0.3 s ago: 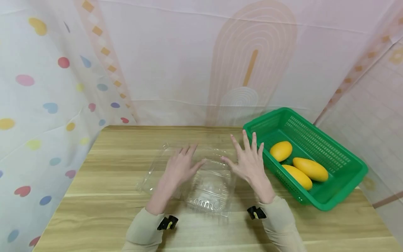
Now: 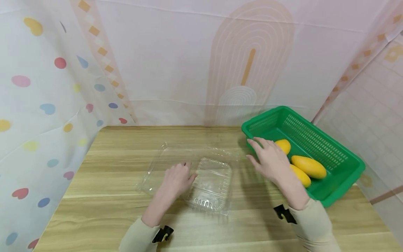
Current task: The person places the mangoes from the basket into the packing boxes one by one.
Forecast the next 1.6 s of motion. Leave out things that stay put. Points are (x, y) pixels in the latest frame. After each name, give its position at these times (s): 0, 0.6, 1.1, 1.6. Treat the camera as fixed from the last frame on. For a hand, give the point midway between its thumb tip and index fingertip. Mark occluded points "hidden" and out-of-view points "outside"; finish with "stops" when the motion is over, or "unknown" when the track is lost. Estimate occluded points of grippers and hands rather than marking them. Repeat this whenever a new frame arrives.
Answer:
left hand: (185, 168) (178, 175) stops
right hand: (238, 147) (282, 149) (294, 164) (287, 167)

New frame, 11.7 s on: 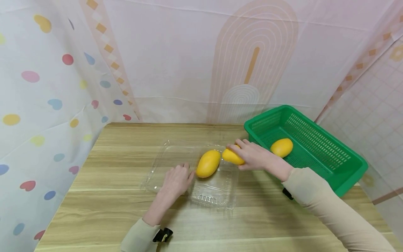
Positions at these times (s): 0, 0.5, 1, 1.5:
yellow mango: hidden (222, 165) (223, 170) (223, 175)

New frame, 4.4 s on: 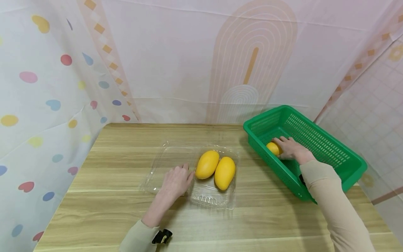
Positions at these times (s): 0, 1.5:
yellow mango: (275, 148) (271, 129)
right hand: (263, 148) (259, 130)

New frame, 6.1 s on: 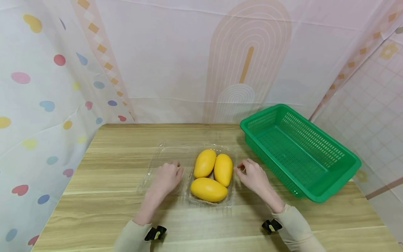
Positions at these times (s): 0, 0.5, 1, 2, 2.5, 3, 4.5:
clear plastic clamshell box: (190, 175) (189, 174) (189, 174) (199, 169) (210, 168) (213, 173) (213, 174)
left hand: (172, 167) (142, 158) (142, 168) (162, 142) (198, 153) (207, 168) (188, 161)
right hand: (227, 168) (226, 169) (225, 169) (225, 169) (225, 168) (231, 163) (226, 149)

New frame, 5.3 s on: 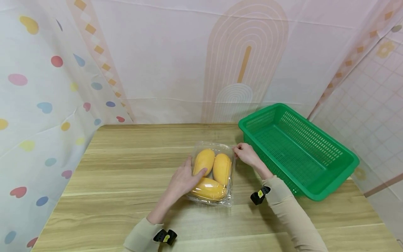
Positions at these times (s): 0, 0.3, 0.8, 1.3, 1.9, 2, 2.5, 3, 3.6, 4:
right hand: (224, 151) (224, 151) (224, 150) (224, 151) (224, 151) (224, 151) (224, 151) (225, 154) (223, 176) (223, 191)

